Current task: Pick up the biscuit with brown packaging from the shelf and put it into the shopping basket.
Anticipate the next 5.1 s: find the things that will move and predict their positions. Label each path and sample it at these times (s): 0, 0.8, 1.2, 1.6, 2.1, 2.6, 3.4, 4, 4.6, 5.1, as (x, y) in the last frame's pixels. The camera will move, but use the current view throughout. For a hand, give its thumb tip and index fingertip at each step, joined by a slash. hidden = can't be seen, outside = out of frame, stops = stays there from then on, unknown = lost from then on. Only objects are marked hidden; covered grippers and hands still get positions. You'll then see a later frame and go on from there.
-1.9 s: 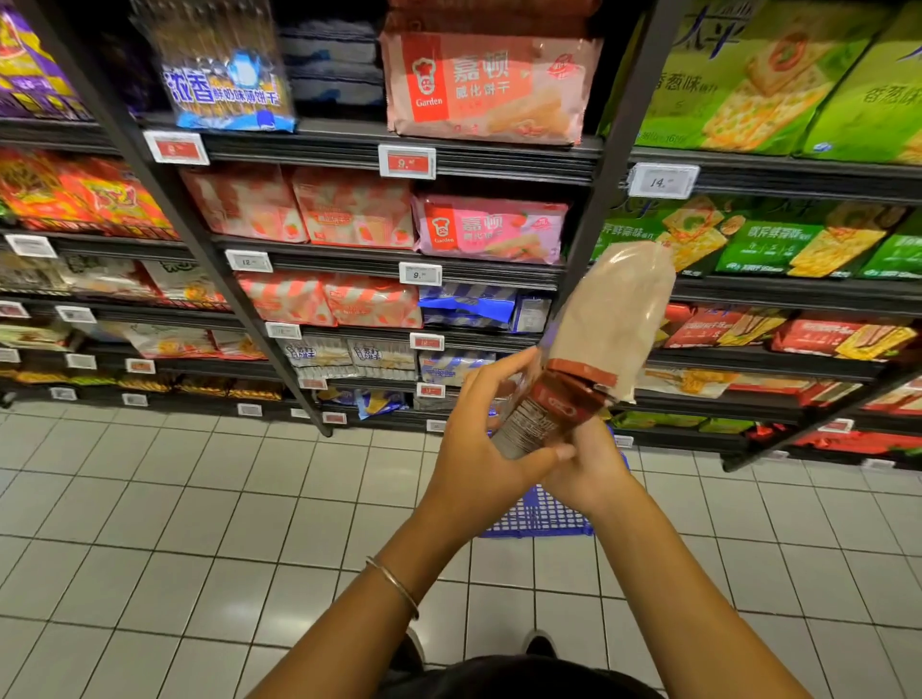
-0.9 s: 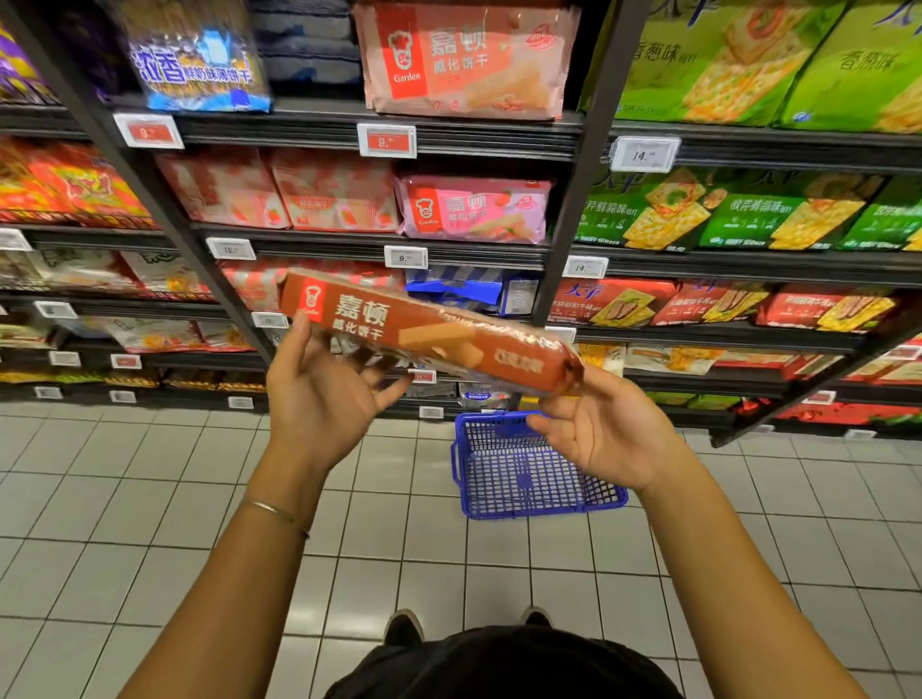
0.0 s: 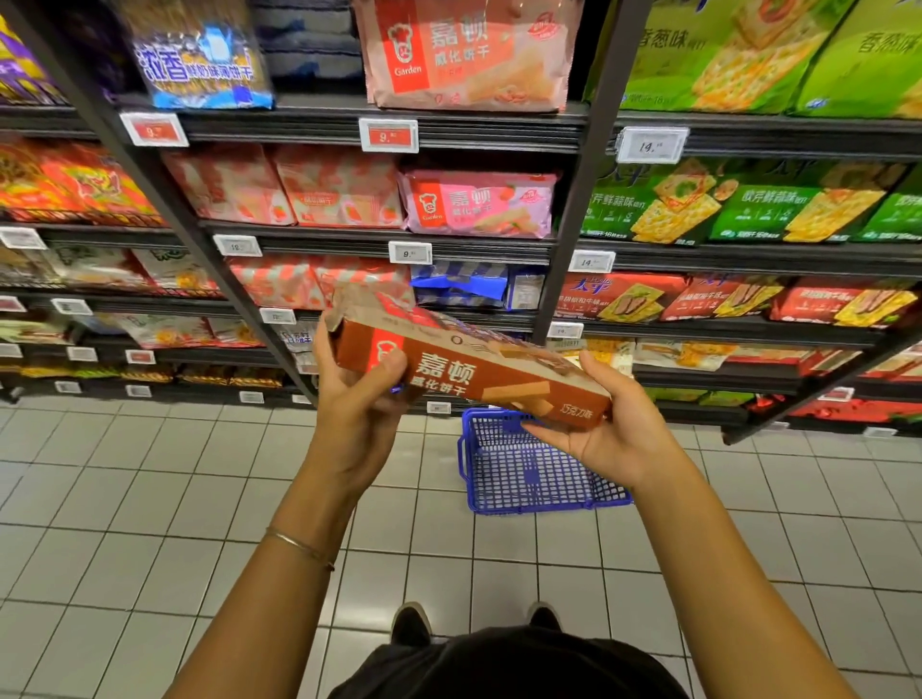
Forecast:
brown chocolate wafer biscuit pack: (468, 363) (451, 340) (446, 396) (443, 384) (458, 348) (457, 356) (547, 370) (586, 404) (537, 439) (522, 467)
left hand: (413, 353)/(364, 309) (397, 335)/(391, 301) (401, 329)/(426, 339) unknown
right hand: (576, 353)/(543, 365) (565, 364)/(528, 381) (511, 345)/(496, 289) (522, 338)/(487, 335) (570, 324)/(518, 326) (534, 426)/(545, 379) (609, 392)/(586, 380) (621, 435)/(586, 475) (577, 434)/(577, 439) (549, 452)/(543, 461)

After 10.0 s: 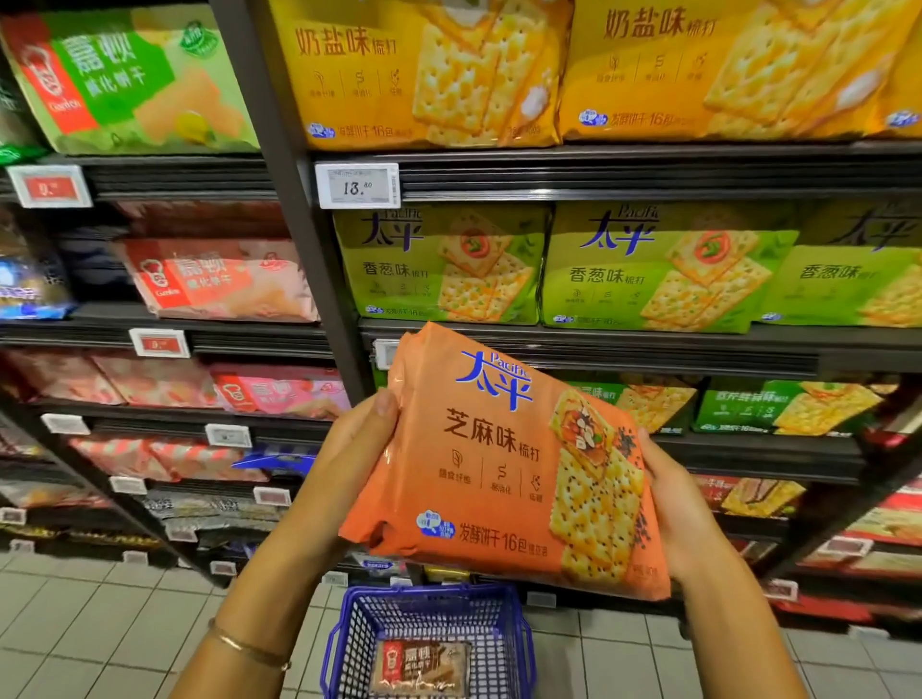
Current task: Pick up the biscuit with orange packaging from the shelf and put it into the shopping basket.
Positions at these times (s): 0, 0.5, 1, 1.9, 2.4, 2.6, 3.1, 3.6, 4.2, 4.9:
orange sesame cracker pack: (507, 464) (515, 454) (522, 444) (497, 439) (497, 437) (514, 460) (511, 463) (560, 474) (512, 427) (504, 499)

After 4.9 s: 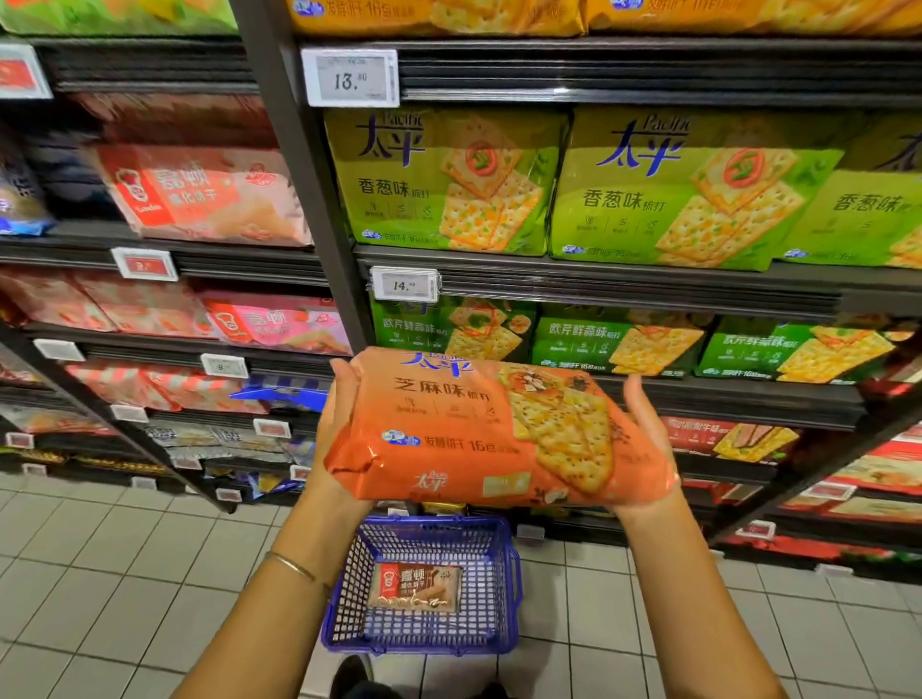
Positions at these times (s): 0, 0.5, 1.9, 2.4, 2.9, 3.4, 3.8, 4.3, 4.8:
orange sesame cracker pack: (501, 429) (485, 420) (486, 364) (457, 357) (504, 385) (482, 390) (456, 421) (432, 388) (487, 379)
left hand: (342, 367)/(402, 379) (376, 373)/(417, 378) (357, 420)/(431, 367) (416, 367)/(400, 337) (465, 429)/(455, 391) (452, 453)/(443, 421) (440, 476)/(429, 444) (421, 431)/(450, 413) (377, 430)/(456, 398)
right hand: (621, 369)/(538, 384) (590, 409)/(561, 395) (602, 409)/(551, 383) (585, 371)/(600, 321) (558, 394)/(541, 375) (542, 430)/(544, 373) (506, 482)/(513, 408) (575, 464)/(537, 415) (648, 423)/(609, 385)

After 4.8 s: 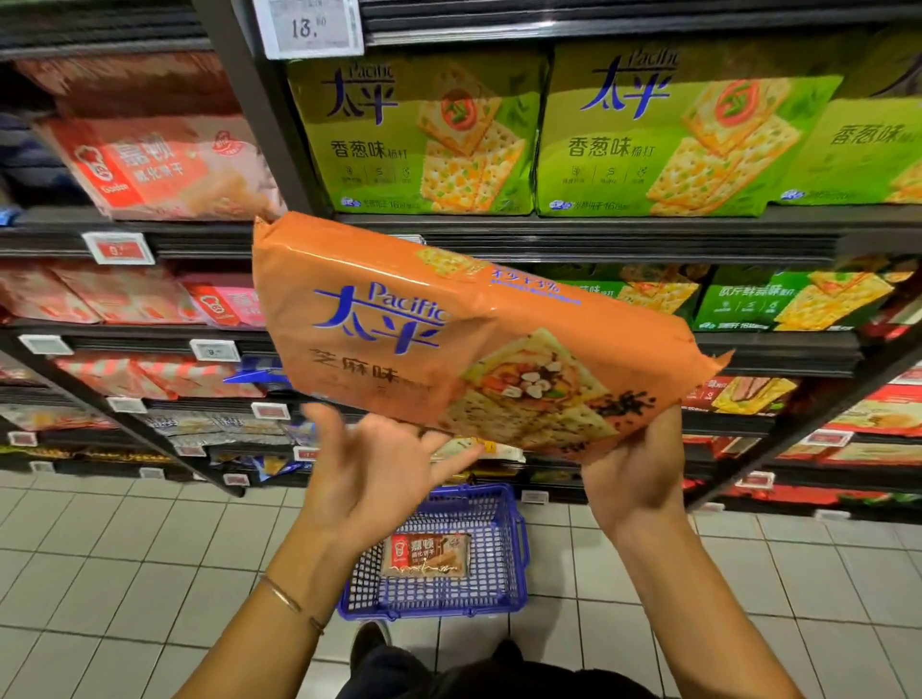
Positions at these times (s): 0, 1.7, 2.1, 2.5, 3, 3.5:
orange sesame cracker pack: (475, 342) (489, 456) (482, 449) (476, 443) (468, 435) (454, 443)
left hand: (362, 398)/(446, 364) (327, 398)/(409, 397) unknown
right hand: (641, 376)/(601, 341) (631, 375)/(574, 385) unknown

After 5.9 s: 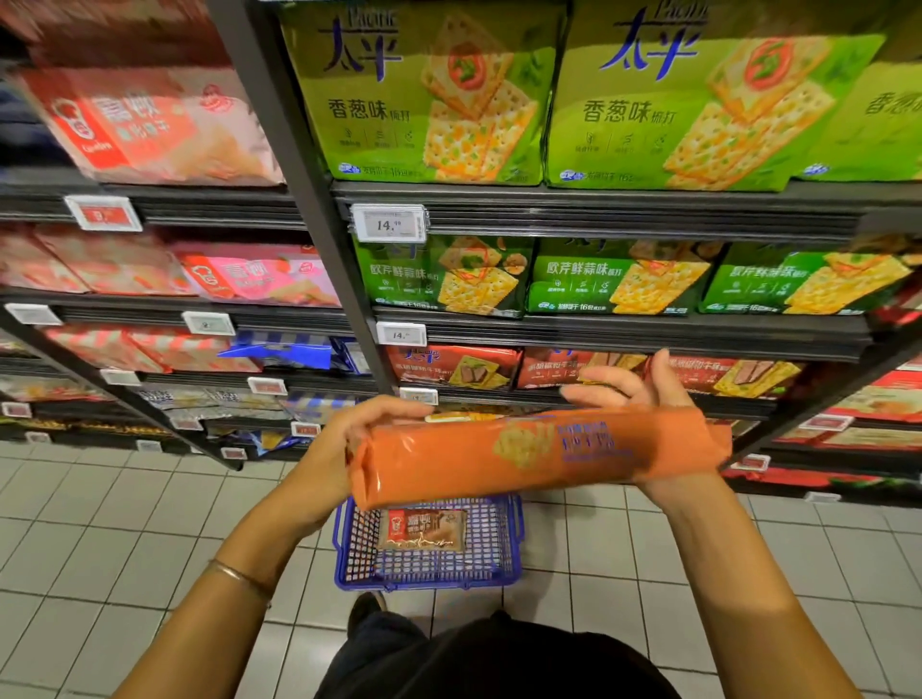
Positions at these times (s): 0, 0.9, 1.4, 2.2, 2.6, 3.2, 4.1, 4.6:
orange sesame cracker pack: (536, 451) (509, 428) (516, 406) (481, 423) (485, 425) (465, 409) (481, 399) (505, 447)
left hand: (417, 452)/(437, 416) (361, 392)/(410, 401) (420, 442)/(472, 451) (346, 374)/(400, 390) (354, 362)/(414, 364) (329, 335)/(423, 378) (333, 371)/(379, 365) (362, 381)/(429, 407)
right hand: (662, 349)/(583, 379) (660, 339)/(583, 353) (652, 313)/(587, 319) (623, 355)/(568, 365) (566, 395)/(522, 398) (560, 397)/(520, 397) (611, 351)/(589, 322) (606, 321)/(539, 314)

